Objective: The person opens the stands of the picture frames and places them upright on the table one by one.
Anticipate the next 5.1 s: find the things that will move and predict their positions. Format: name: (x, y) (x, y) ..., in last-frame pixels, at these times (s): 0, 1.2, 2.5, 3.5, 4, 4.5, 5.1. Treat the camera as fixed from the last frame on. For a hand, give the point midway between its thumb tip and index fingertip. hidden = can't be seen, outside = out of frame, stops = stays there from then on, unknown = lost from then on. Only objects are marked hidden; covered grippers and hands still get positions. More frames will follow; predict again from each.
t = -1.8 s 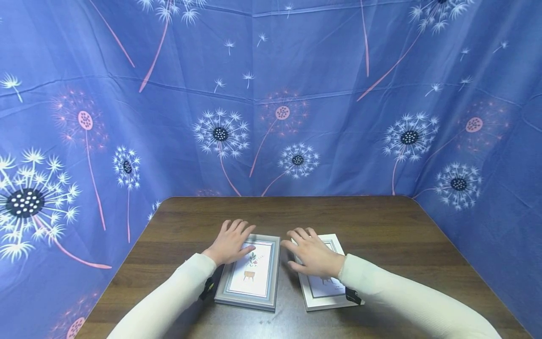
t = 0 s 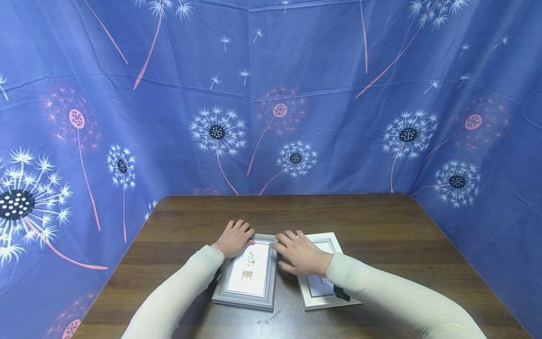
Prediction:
silver picture frame: (247, 270) (247, 265) (251, 256) (252, 241) (252, 233) (255, 229) (258, 234)
left hand: (258, 241) (255, 231) (254, 223) (254, 211) (253, 212) (252, 216) (250, 220)
right hand: (279, 257) (300, 236) (313, 224) (324, 215) (328, 215) stops

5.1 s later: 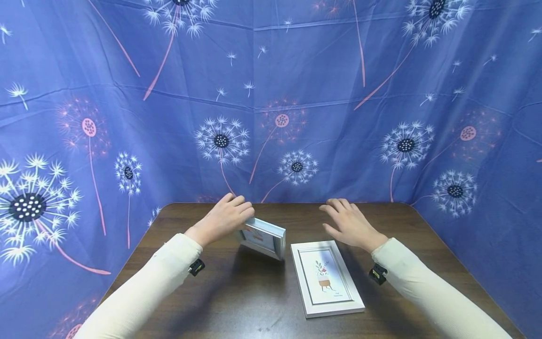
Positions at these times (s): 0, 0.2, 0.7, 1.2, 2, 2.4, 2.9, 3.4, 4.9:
silver picture frame: (261, 238) (264, 241) (269, 243) (273, 244) (279, 245) (283, 245) (285, 246) stops
left hand: (253, 225) (253, 223) (255, 225) (256, 229) (261, 233) (264, 234) (267, 234) (269, 235) (270, 239)
right hand: (328, 217) (326, 217) (324, 219) (318, 223) (306, 231) (300, 236) stops

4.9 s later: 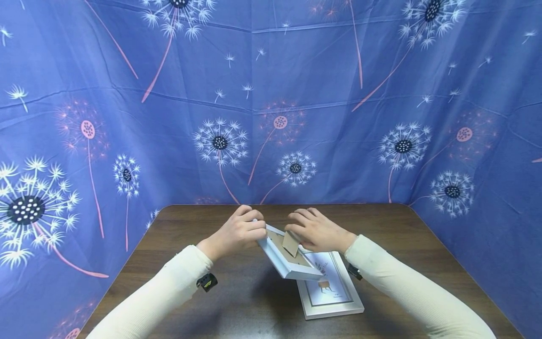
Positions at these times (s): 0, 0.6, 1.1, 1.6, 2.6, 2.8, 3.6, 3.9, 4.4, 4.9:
silver picture frame: (286, 250) (284, 252) (283, 252) (283, 252) (279, 250) (277, 249) (271, 247) (268, 245) (264, 243) (261, 243)
left hand: (269, 240) (269, 242) (268, 241) (268, 241) (265, 235) (265, 234) (260, 230) stops
right hand: (298, 237) (300, 234) (301, 233) (300, 233) (308, 228) (310, 227) (317, 226) (318, 226) stops

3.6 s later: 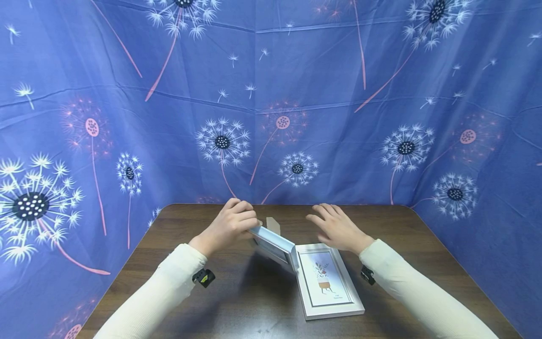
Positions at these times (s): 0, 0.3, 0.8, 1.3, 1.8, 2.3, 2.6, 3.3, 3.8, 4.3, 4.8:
silver picture frame: (273, 247) (270, 244) (266, 242) (262, 242) stops
left hand: (261, 230) (261, 231) (262, 231) (262, 228) (264, 228) (265, 227) (265, 226) (264, 220) (263, 217) stops
right hand: (319, 227) (319, 227) (323, 227) (324, 228) (325, 230) (324, 230) (323, 230) (320, 230) (318, 231) (315, 235) (310, 242)

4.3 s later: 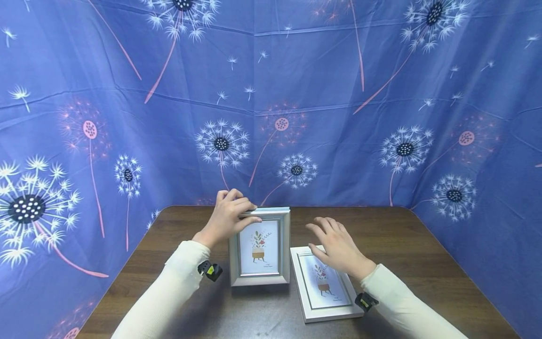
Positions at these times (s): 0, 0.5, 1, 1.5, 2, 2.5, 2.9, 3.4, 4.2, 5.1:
silver picture frame: (259, 247) (259, 246) (259, 245) (260, 243) (262, 242) (262, 243) (262, 244) (262, 243) (259, 236) (248, 230)
left hand: (263, 217) (262, 215) (261, 213) (262, 211) (263, 211) (264, 211) (265, 212) (264, 211) (260, 204) (251, 198)
right hand: (314, 237) (309, 244) (304, 252) (300, 258) (296, 261) (297, 263) (297, 264) (296, 263) (293, 256) (280, 251)

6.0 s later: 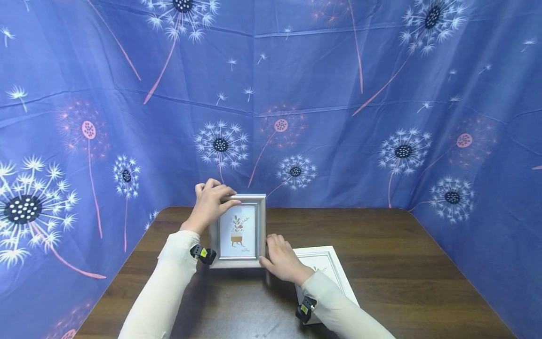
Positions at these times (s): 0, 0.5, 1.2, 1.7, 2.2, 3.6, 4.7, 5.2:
silver picture frame: (237, 232) (233, 233) (230, 238) (230, 240) stops
left hand: (242, 200) (239, 203) (236, 208) (235, 210) (235, 212) (232, 215) stops
right hand: (267, 251) (263, 254) (260, 260) (260, 262) stops

